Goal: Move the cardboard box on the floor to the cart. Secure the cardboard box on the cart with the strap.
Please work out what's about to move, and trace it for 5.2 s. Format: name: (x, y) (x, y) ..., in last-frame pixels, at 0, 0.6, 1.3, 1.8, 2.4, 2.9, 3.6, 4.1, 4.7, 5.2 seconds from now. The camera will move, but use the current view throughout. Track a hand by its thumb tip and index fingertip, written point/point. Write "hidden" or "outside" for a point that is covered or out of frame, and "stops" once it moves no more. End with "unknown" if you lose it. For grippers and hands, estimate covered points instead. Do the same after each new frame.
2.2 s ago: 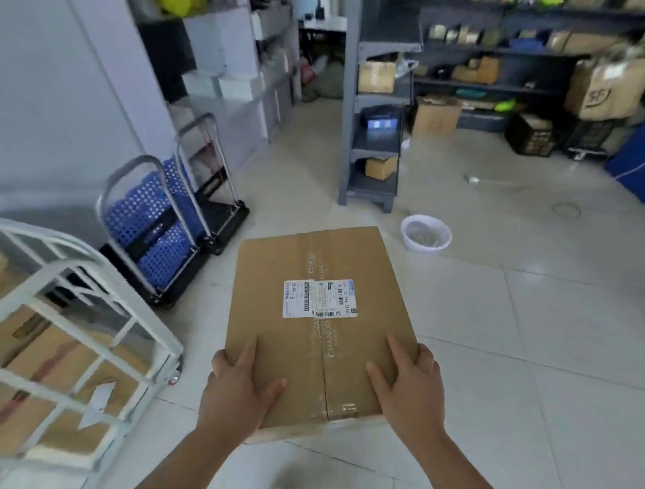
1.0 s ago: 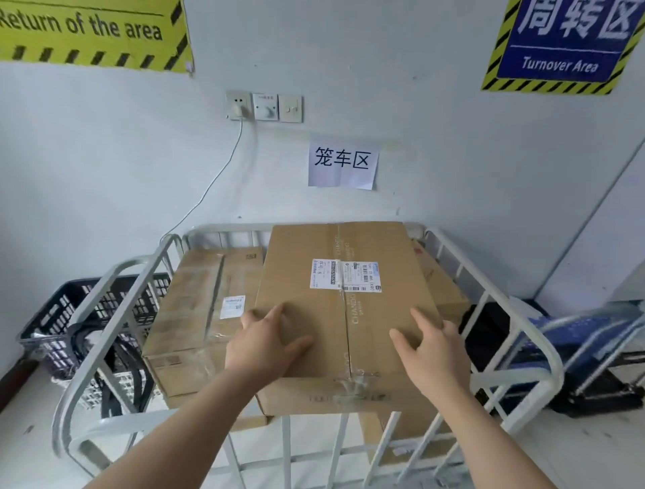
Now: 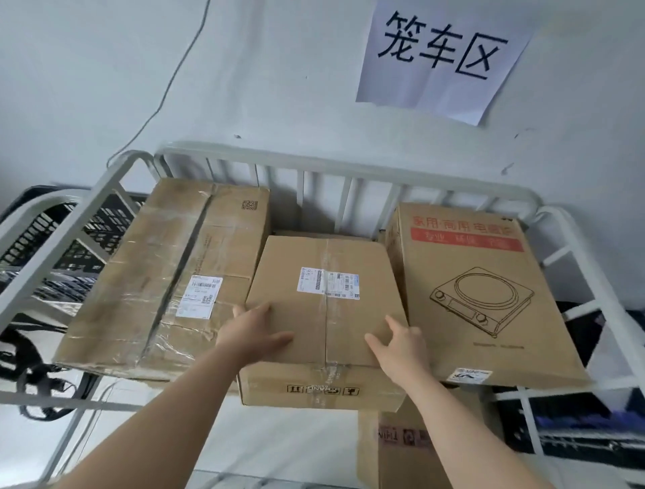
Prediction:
plain cardboard box with central white label: (326, 310) (325, 296) stops
black elastic strap with hooks: (25, 368) (25, 368) (25, 368) (25, 368) (25, 368) (6, 335) outside outside (176, 276) (315, 266)
left hand: (293, 334)/(272, 305) (297, 326)/(279, 294) (299, 307)/(290, 287) (152, 346)/(140, 334) outside outside outside outside outside (65, 376)/(63, 365)
right hand: (366, 331)/(388, 312) (357, 330)/(372, 307) (356, 306)/(360, 285) (262, 295)/(265, 267) outside outside outside outside (231, 303)/(274, 320) (445, 266)/(468, 294)

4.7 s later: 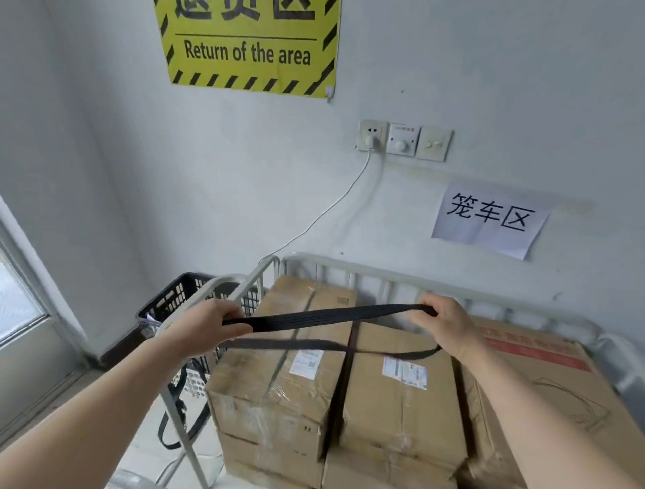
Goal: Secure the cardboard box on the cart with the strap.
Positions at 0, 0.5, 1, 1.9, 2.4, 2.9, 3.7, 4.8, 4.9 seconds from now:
black elastic strap with hooks: (348, 315) (431, 322) (403, 331) (292, 391) (268, 367) (307, 352) (296, 396) (241, 342) (240, 342)
left hand: (251, 329)/(239, 332) (325, 338)/(322, 334) (278, 344)/(282, 342) (172, 339)/(171, 338) (180, 297)/(181, 299) (272, 304)/(272, 308) (257, 336)/(255, 348) (234, 301)/(228, 304) (234, 302)/(228, 305)
right hand: (407, 311)/(424, 325) (508, 315)/(524, 332) (457, 327)/(474, 344) (329, 301)/(331, 306) (319, 300)/(320, 303) (341, 289)/(335, 282) (336, 346)/(331, 334) (281, 283)/(275, 287) (276, 282)/(270, 287)

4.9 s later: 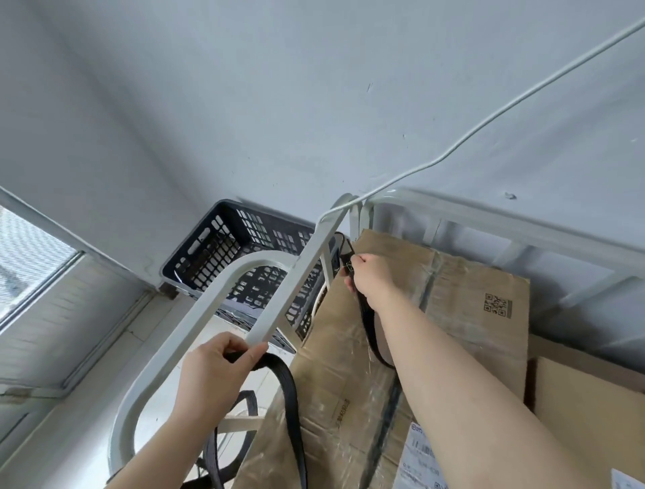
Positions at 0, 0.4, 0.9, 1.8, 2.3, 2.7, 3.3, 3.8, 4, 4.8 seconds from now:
black elastic strap with hooks: (288, 393) (288, 400) outside hidden hidden hidden hidden hidden hidden hidden
left hand: (266, 344)/(252, 358) (269, 348)/(252, 361) outside unknown
right hand: (355, 258)/(344, 267) (362, 292)/(361, 308) outside unknown

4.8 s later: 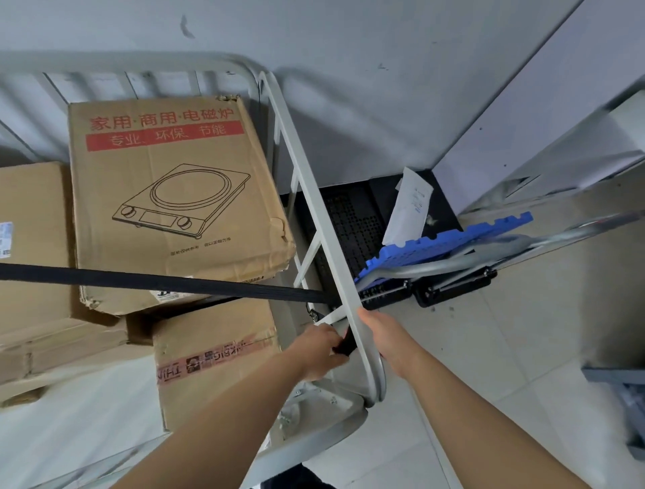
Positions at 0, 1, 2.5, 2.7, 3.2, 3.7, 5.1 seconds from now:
black elastic strap with hooks: (202, 286) (31, 285) outside outside outside outside outside
left hand: (346, 356)/(342, 346) outside outside outside outside outside unknown
right hand: (358, 306)/(351, 323) (36, 395)/(58, 346) outside outside outside outside unknown

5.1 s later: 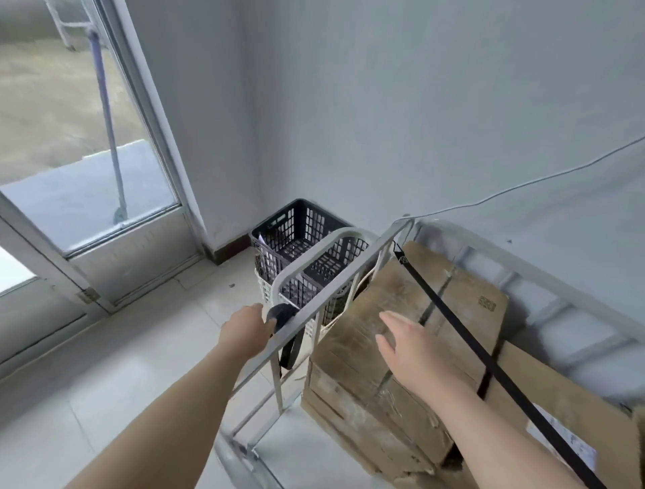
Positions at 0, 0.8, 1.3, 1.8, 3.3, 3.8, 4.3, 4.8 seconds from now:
black elastic strap with hooks: (285, 331) (336, 329) (402, 413) (554, 439) (583, 446) (541, 437) (488, 392) (474, 369)
left hand: (273, 315)/(260, 309) (340, 344)/(344, 351) (438, 455)/(441, 456) (440, 462)/(434, 475) (410, 463)/(438, 447) (390, 416)/(389, 427) (339, 365)/(340, 363) (341, 328)/(343, 326)
right hand: (381, 328)/(381, 316) (385, 357)/(386, 297) (444, 434)/(435, 434) outside outside outside/(633, 463) (563, 399)/(556, 401) (531, 364)/(524, 368)

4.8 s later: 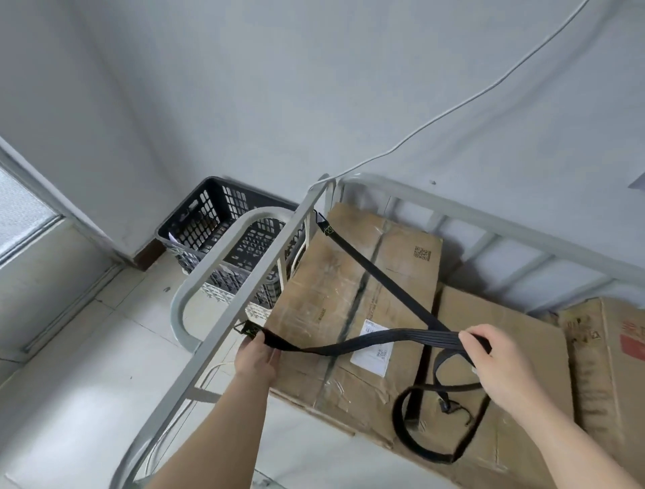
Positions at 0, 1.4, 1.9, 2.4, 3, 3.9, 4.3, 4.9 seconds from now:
black elastic strap with hooks: (413, 337) outside outside outside outside outside outside outside
left hand: (267, 333)/(269, 330) outside outside outside outside outside outside outside
right hand: (461, 332)/(456, 337) outside outside outside outside outside outside outside

